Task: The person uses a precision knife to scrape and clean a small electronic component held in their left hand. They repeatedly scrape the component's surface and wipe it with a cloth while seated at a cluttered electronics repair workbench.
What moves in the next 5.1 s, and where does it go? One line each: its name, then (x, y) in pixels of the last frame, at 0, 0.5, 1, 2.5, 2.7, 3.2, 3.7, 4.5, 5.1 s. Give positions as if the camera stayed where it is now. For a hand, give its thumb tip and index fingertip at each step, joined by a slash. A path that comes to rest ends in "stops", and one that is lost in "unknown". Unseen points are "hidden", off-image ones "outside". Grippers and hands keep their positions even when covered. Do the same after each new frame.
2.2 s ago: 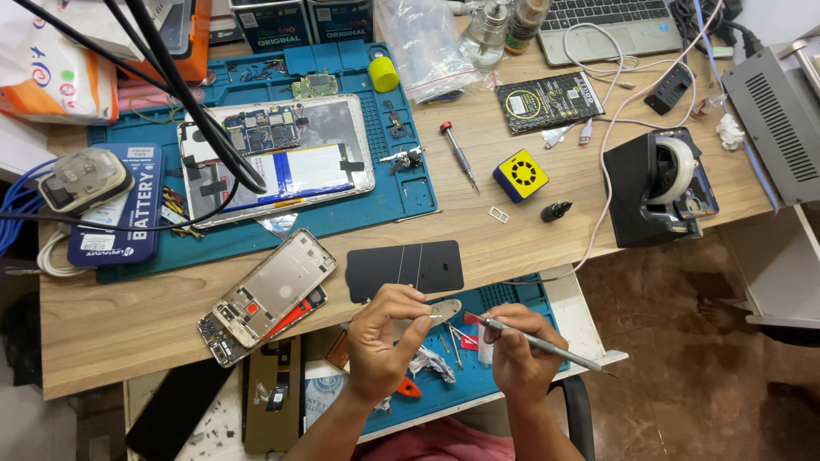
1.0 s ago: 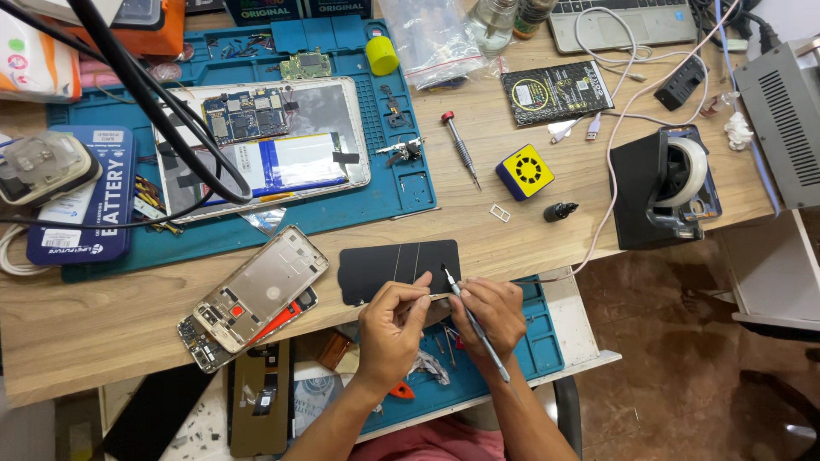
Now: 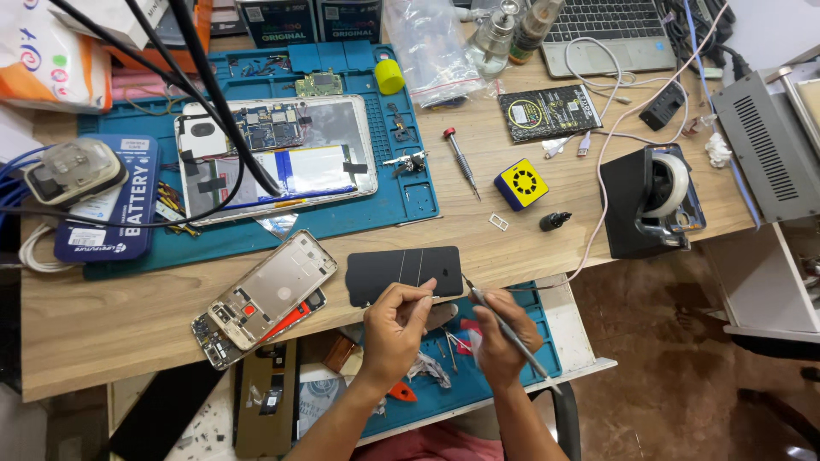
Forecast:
silver precision knife: (509, 332) (566, 379) (583, 404) (564, 389) (562, 389) (563, 389) (565, 389) (566, 391) (570, 380)
tiny electronic component: (432, 297) (486, 363) (507, 392) (510, 404) (508, 404) (511, 404) (513, 405) (510, 410) (504, 388)
left hand: (429, 299)/(434, 302) (477, 362)/(485, 358) (497, 386)/(506, 382) (497, 397)/(508, 391) (499, 395)/(508, 394) (498, 399)/(509, 394) (502, 401)/(509, 395) (499, 402)/(509, 398) (497, 387)/(496, 381)
right hand: (477, 307)/(484, 299) (545, 369)/(529, 352) (554, 398)/(546, 383) (541, 393)/(533, 377) (538, 393)/(530, 377) (539, 393)/(531, 378) (539, 395)/(532, 378) (540, 395)/(535, 382) (551, 376)/(546, 364)

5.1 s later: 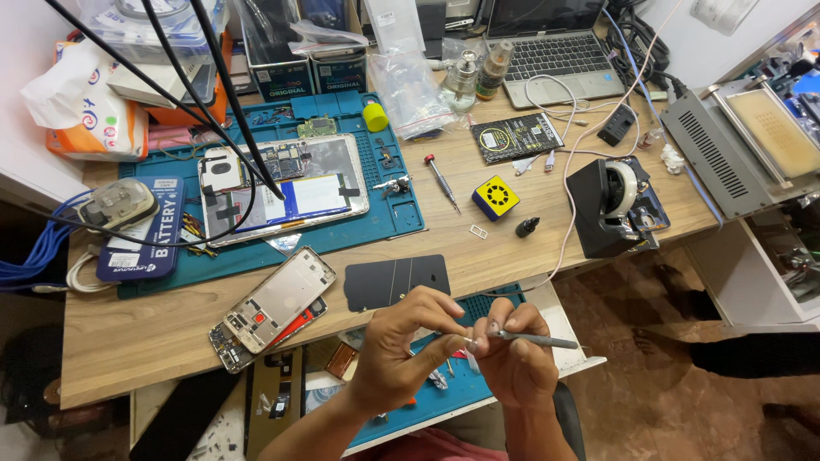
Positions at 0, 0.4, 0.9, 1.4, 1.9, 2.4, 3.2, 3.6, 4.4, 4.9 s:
silver precision knife: (528, 338) (490, 375) (474, 401) (481, 400) (482, 397) (483, 345) (455, 349) (478, 360) stops
tiny electronic component: (469, 341) (412, 252) (417, 200) (446, 196) (420, 255) (392, 299) (383, 301) (383, 301) (372, 289) (371, 291)
crumpled white cleaning cloth: (437, 378) (437, 378) (437, 378) (437, 378) (437, 378) (437, 378) (437, 378) (403, 357) (370, 287) (372, 291)
left hand: (462, 340)/(463, 337) (398, 257)/(398, 257) (403, 213)/(402, 205) (430, 205)/(426, 200) (407, 257)/(411, 256) (388, 295)/(388, 298) (377, 300)/(380, 299) (377, 300)/(380, 299) (368, 290)/(374, 291) (364, 290)/(371, 291)
right hand: (517, 343)/(512, 332) (453, 352)/(453, 344) (443, 376)/(445, 365) (444, 375)/(447, 363) (448, 372)/(450, 363) (502, 350)/(509, 344) (450, 371)/(451, 367) (408, 362)/(412, 361) (381, 290)/(373, 286) (380, 287)/(371, 291)

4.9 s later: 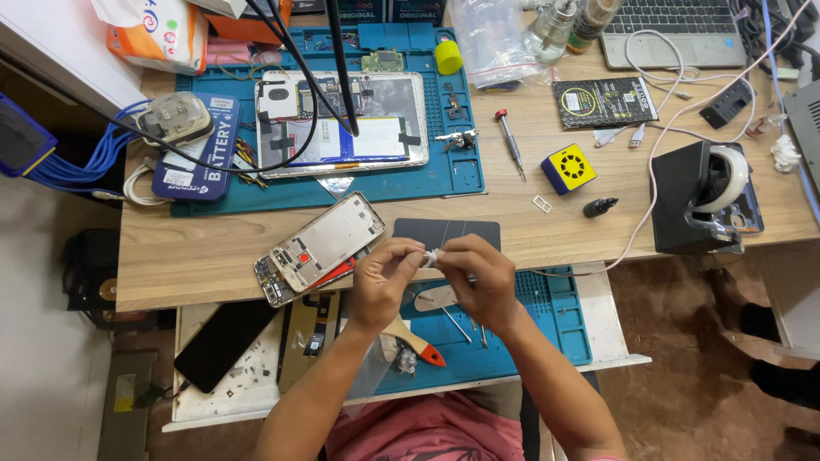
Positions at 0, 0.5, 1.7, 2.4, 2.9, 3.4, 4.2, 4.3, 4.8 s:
tiny electronic component: (427, 255) (425, 255) (428, 257) (433, 267) (431, 267) (433, 269) stops
crumpled white cleaning cloth: (434, 257) (430, 258) (441, 327) stops
left hand: (418, 252)/(425, 255) (419, 254)/(424, 256) (421, 256)/(426, 254) (428, 265)/(429, 266) (422, 260)/(430, 270) (421, 263)/(431, 271) (429, 266)/(429, 275) stops
right hand: (438, 253)/(429, 256) (426, 258)/(427, 259) (447, 282)/(442, 272) (440, 266)/(433, 272) (441, 267)/(434, 273) (443, 268)/(436, 274) (439, 273)/(437, 273) (441, 273)/(439, 273) (445, 279)/(443, 277)

